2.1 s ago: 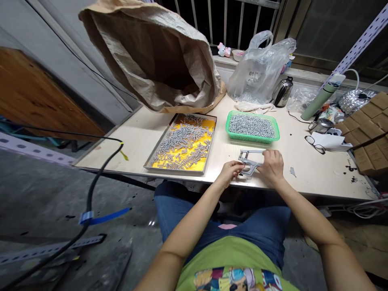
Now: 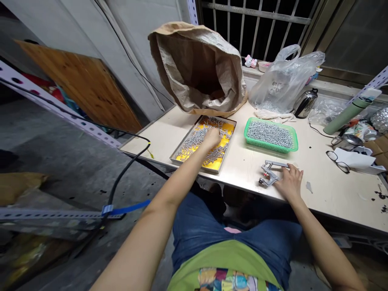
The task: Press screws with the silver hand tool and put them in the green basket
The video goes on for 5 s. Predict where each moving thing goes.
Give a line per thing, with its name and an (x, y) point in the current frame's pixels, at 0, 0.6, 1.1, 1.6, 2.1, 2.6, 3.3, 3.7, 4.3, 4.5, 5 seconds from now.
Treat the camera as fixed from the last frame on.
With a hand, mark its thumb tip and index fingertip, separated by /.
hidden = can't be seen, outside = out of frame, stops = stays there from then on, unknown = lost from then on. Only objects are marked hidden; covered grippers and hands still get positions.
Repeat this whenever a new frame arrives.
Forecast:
left hand: (218, 139)/(219, 138) (218, 143)/(220, 140) (225, 144)/(227, 140) (226, 142)/(229, 140) (229, 151)/(227, 151) stops

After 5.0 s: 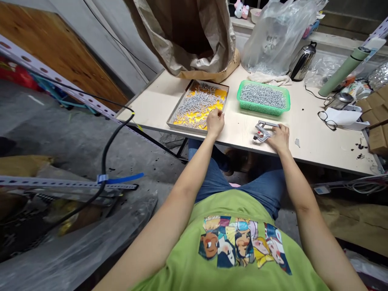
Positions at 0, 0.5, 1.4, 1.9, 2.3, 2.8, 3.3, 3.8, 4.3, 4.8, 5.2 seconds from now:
silver hand press tool: (264, 132) (263, 133) (263, 133) (263, 134) (262, 133) (262, 134) (259, 139) (256, 129) (259, 131) (257, 130) (255, 131)
small silver screw: hidden (244, 123) (254, 135) (254, 136) (254, 136) (254, 137) (253, 140) (250, 133) hidden hidden hidden
left hand: (222, 114)/(222, 115) (242, 123)/(240, 115) (255, 137)/(254, 123) (256, 137)/(254, 123) (255, 139)/(254, 122) (255, 139)/(252, 123) (248, 127)/(244, 124) (254, 130)/(251, 134) (253, 95)/(250, 92) (214, 110)/(216, 108) (245, 126)/(243, 125)
right hand: (261, 132)/(269, 129) (264, 132)/(274, 123) (263, 136)/(275, 122) (264, 136)/(275, 122) (264, 136)/(275, 121) (265, 133)/(274, 122) (267, 138)/(268, 135) (259, 127)/(266, 122) (260, 129)/(269, 125) (257, 130)/(266, 125) (256, 130)/(266, 121)

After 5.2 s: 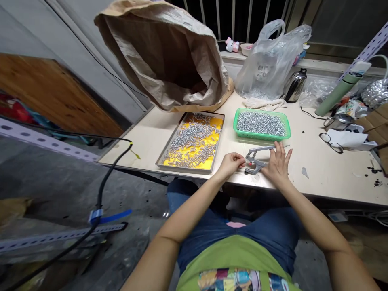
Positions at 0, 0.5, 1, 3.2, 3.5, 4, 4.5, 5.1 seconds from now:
small silver screw: hidden hidden hidden hidden hidden (227, 145) (249, 164) (249, 166)
left hand: (245, 159)/(243, 158) (249, 162)/(240, 150) (249, 167)/(242, 151) unknown

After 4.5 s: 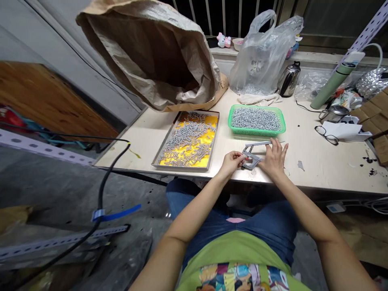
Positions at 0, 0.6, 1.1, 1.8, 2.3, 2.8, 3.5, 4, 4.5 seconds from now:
small silver screw: (245, 160) (245, 162) (244, 163) (245, 162) (252, 157) (252, 157) hidden hidden hidden
left hand: (247, 155)/(242, 155) (246, 163)/(241, 151) (245, 165)/(243, 152) (249, 155)/(243, 164) (254, 157)/(252, 159) (254, 155)/(253, 157) (236, 119)/(238, 120) (199, 138)/(202, 138) (204, 141)/(204, 139)
right hand: (254, 153)/(264, 145) (255, 154)/(264, 143) (255, 154)/(262, 144) (256, 154)/(262, 151) (259, 150)/(269, 143) (262, 149)/(276, 135) (260, 150)/(275, 140) (258, 152)/(270, 141) (258, 152)/(270, 142)

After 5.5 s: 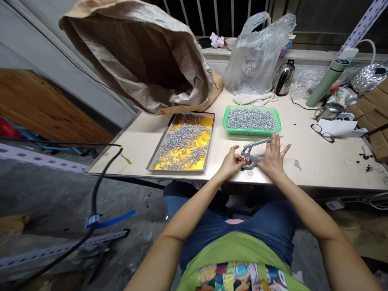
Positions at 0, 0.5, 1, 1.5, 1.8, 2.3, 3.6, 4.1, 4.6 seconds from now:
silver hand press tool: (252, 156) (250, 159) (250, 158) (252, 159) (267, 156) (264, 157) stops
small silver screw: (244, 162) (243, 165) (244, 164) (248, 166) (251, 150) hidden hidden hidden hidden
left hand: (245, 163)/(240, 146) (246, 167)/(242, 148) (244, 161)/(237, 149) (253, 166)/(248, 169) (253, 147)/(252, 150) (220, 133)/(222, 134) (192, 144)/(196, 142) (207, 146)/(204, 149) (235, 216)/(234, 212)
right hand: (253, 153)/(265, 139) (252, 156)/(262, 139) (255, 155)/(261, 149) (254, 157)/(261, 149) (266, 155)/(278, 145) (265, 157)/(276, 149) (264, 157)/(273, 150) stops

